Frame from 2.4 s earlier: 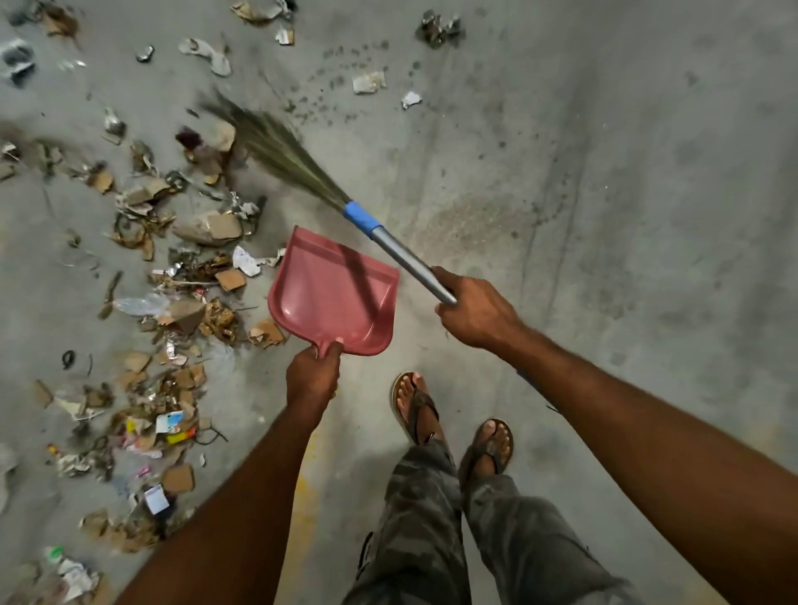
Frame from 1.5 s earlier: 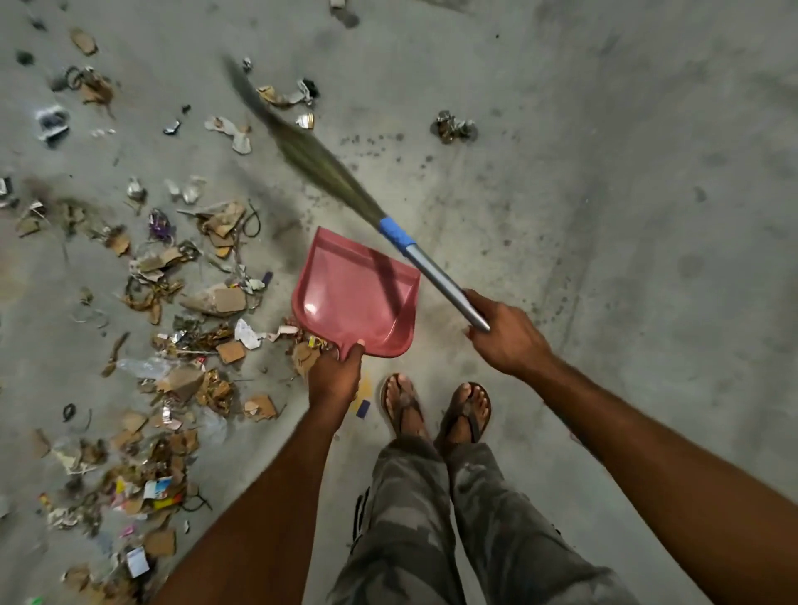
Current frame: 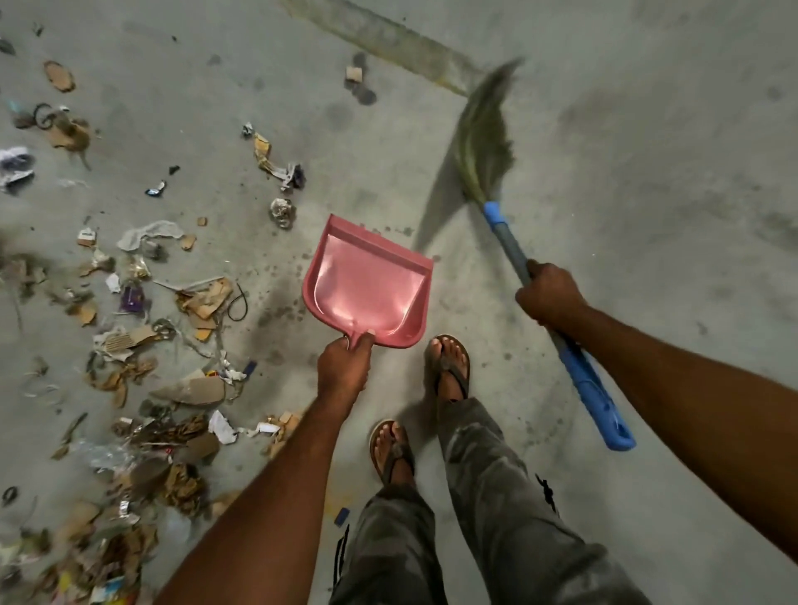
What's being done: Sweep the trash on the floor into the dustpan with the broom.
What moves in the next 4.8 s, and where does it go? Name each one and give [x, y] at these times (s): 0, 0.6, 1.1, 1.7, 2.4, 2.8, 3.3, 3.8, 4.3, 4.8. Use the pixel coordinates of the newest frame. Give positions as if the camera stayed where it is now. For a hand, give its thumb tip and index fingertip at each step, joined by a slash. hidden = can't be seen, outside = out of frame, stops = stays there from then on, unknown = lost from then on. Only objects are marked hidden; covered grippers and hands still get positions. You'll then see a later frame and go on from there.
red plastic dustpan: [368, 283] [275, 271] [205, 295] [179, 348] [225, 171] [187, 202] [177, 297] [190, 405] outside outside
grass broom with blue and silver handle: [510, 247] [437, 157] [238, 195] [219, 264] [396, 73] [186, 75] [217, 201] [105, 256] [359, 456] [231, 429]
pile of cardboard and paper scraps: [150, 418] [150, 418] [32, 393] outside [155, 427] [155, 427] [155, 427] [155, 427] [155, 427] [123, 492]
left hand: [368, 330]/[368, 355] [296, 313]/[307, 339] [229, 341]/[240, 362] [206, 383]/[226, 411] [255, 224]/[267, 245] [222, 235]/[245, 253] [225, 318]/[246, 328] [253, 421]/[281, 428] [410, 589]/[436, 587] outside/[455, 603]
right hand: [522, 293]/[520, 276] [467, 220]/[471, 192] [289, 240]/[275, 213] [256, 304]/[251, 286] [410, 123]/[418, 127] [232, 99]/[234, 101] [233, 225]/[252, 228] [181, 277]/[168, 264] [398, 406]/[371, 407] [278, 422]/[277, 405]

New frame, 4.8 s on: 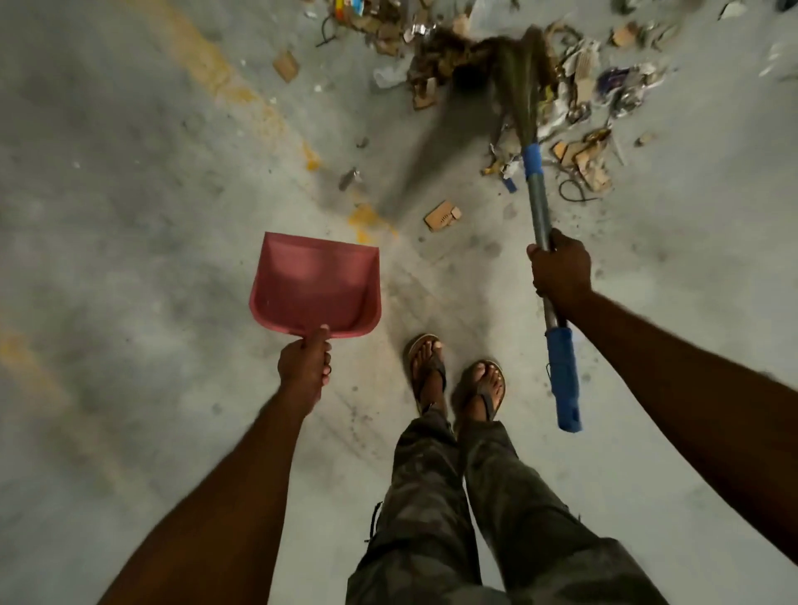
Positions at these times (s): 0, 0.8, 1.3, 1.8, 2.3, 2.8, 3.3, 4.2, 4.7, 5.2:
red plastic dustpan: [317, 286] [286, 363] [357, 357] [458, 321] [346, 349] [278, 317] [214, 271] [140, 133] [97, 80] [21, 64]
grass broom with blue and silver handle: [539, 206] [454, 279] [512, 389] [664, 235] [458, 305] [394, 230] [334, 204] [265, 60] [237, 24] [111, 29]
pile of cardboard and paper scraps: [486, 69] [513, 85] [513, 85] [594, 63] [555, 58] [437, 53] [386, 47] outside [444, 23] [444, 23]
left hand: [329, 329]/[329, 349] [307, 401]/[314, 422] [367, 399]/[371, 422] [464, 366]/[467, 391] [366, 387]/[377, 410] [298, 356]/[307, 376] [236, 313]/[246, 333] [163, 169]/[175, 189] [119, 119]/[131, 141] [37, 96]/[48, 119]
right hand: [531, 250]/[536, 247] [465, 309]/[472, 307] [547, 436]/[541, 420] [658, 280]/[661, 262] [494, 336]/[490, 325] [400, 287]/[409, 266] [335, 240]/[350, 237] [256, 98]/[282, 111] [237, 55]/[252, 63] [129, 43]/[138, 50]

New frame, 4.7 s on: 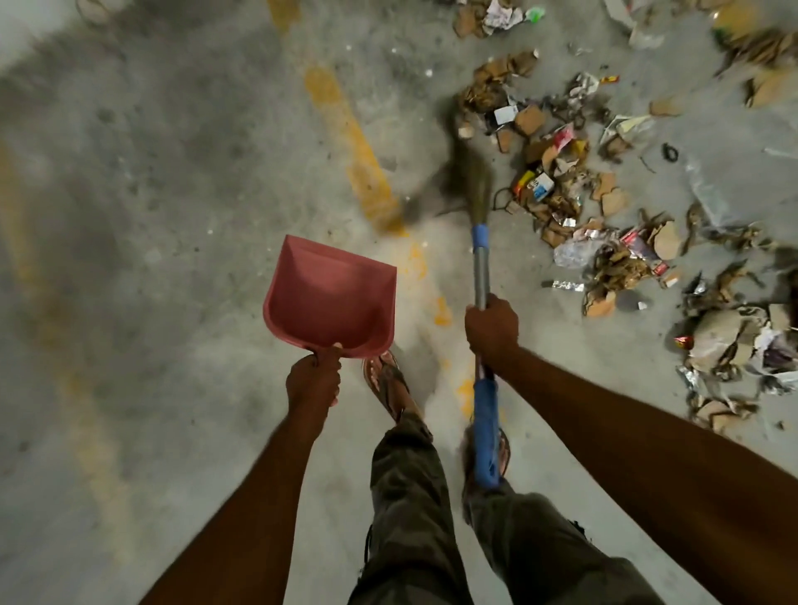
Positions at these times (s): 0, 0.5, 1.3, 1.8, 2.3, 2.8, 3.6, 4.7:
red plastic dustpan: [330, 298] [254, 241] [291, 69] outside outside outside outside outside
grass broom with blue and silver handle: [481, 277] [351, 232] [424, 90] outside outside outside outside outside
pile of cardboard and paper scraps: [617, 225] [617, 225] [537, 58] outside outside outside outside outside
left hand: [338, 344]/[341, 368] [258, 279]/[260, 305] [288, 110]/[284, 131] outside/[278, 40] outside outside outside outside
right hand: [472, 310]/[477, 311] [366, 255]/[369, 260] [415, 110]/[421, 124] [383, 24]/[395, 22] outside outside outside outside

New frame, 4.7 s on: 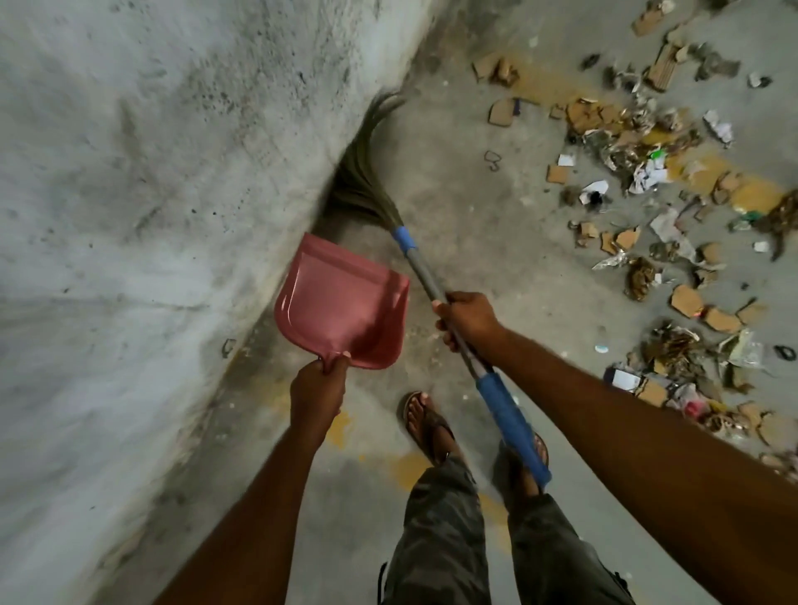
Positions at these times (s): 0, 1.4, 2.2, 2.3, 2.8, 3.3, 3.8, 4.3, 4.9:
red plastic dustpan: [342, 303] [546, 396] [597, 511] [609, 521] [634, 588] [658, 580] [601, 571] [644, 525] [757, 427]
grass broom with blue and silver handle: [425, 274] [754, 428] [785, 586] [797, 600] outside outside outside outside outside
pile of cardboard and paper scraps: [680, 293] [680, 293] outside outside outside outside outside outside outside
left hand: [344, 353]/[343, 380] [531, 445]/[526, 474] [570, 554]/[558, 580] [584, 562]/[568, 587] outside outside [571, 596]/outside [604, 544]/[587, 558] [713, 444]/[687, 451]
right hand: [446, 299]/[444, 305] [746, 461]/[739, 469] outside outside outside outside outside outside outside

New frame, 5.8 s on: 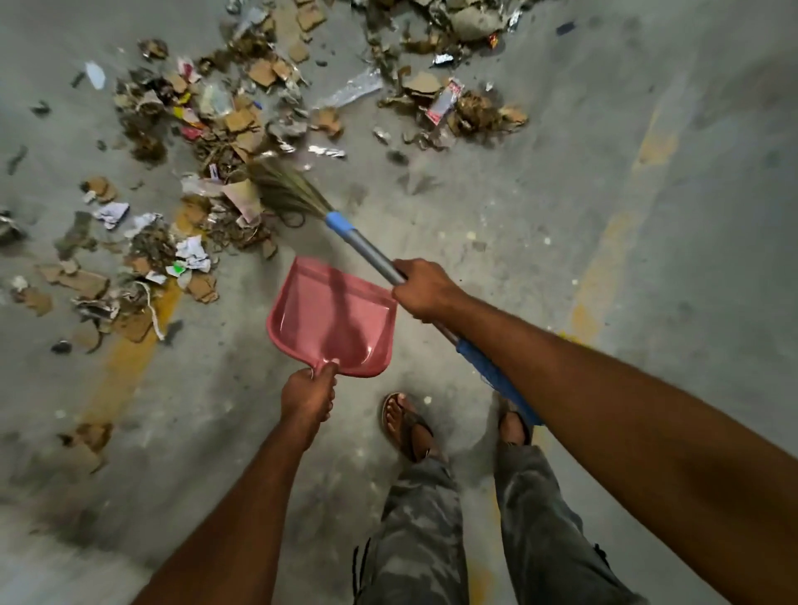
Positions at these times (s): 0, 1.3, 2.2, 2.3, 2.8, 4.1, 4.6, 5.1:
red plastic dustpan: [333, 318] [418, 157] [394, 86] [418, 66] [449, 32] outside outside outside
grass broom with blue and silver handle: [373, 256] [568, 159] [459, 23] [528, 39] [561, 31] outside outside outside
pile of cardboard and paper scraps: [243, 156] [286, 13] outside outside outside outside [234, 92] [234, 92]
left hand: [333, 360]/[334, 382] [412, 203]/[410, 226] [384, 125]/[377, 141] [404, 109]/[399, 124] [431, 73]/[426, 87] outside outside outside
right hand: [394, 290]/[387, 282] [568, 214]/[581, 191] [499, 92]/[503, 59] [544, 104]/[554, 78] [568, 65]/[563, 65] outside outside outside

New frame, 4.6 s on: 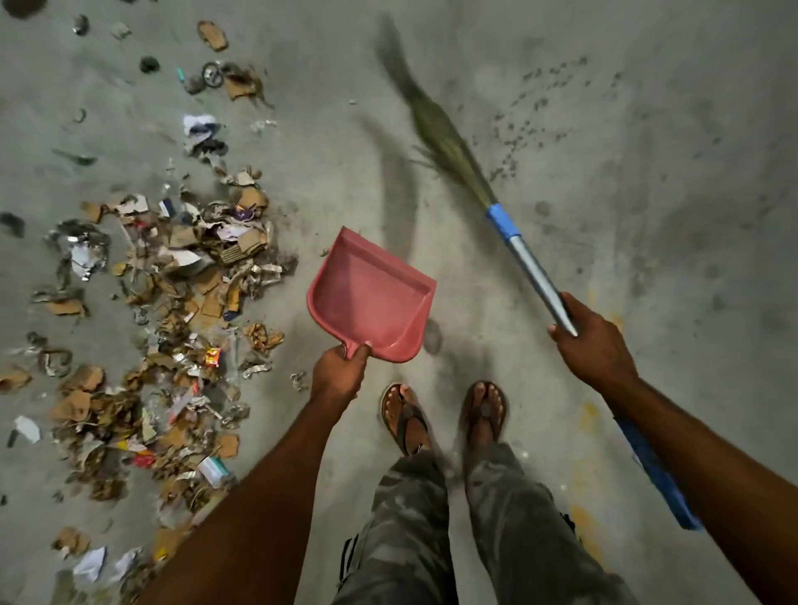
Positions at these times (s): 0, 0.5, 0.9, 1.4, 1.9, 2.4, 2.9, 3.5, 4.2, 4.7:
red plastic dustpan: [372, 296] [402, 242] [399, 236] [325, 316] [316, 394] [277, 502] [178, 568] [183, 444] [165, 312] [157, 236]
grass broom with blue and silver handle: [527, 263] [457, 181] [543, 201] [448, 274] [435, 394] [468, 452] [206, 508] [346, 377] [238, 254] [252, 190]
pile of cardboard and paper scraps: [175, 324] [175, 324] [175, 324] [175, 324] [175, 324] [175, 324] [65, 557] [144, 384] stops
left hand: [368, 339]/[367, 361] [403, 287]/[404, 307] [403, 283]/[405, 303] [332, 361]/[336, 386] [325, 444]/[329, 470] [301, 556]/[310, 582] outside [208, 496]/[223, 514] [197, 355]/[208, 375] [179, 284]/[190, 302]
right hand: [555, 325]/[560, 293] [490, 213]/[477, 199] [555, 252]/[553, 236] [488, 332]/[489, 299] [464, 438]/[456, 423] [473, 510]/[473, 488] [245, 533]/[246, 520] [360, 424]/[365, 406] [288, 289]/[272, 260] [271, 219]/[274, 219]

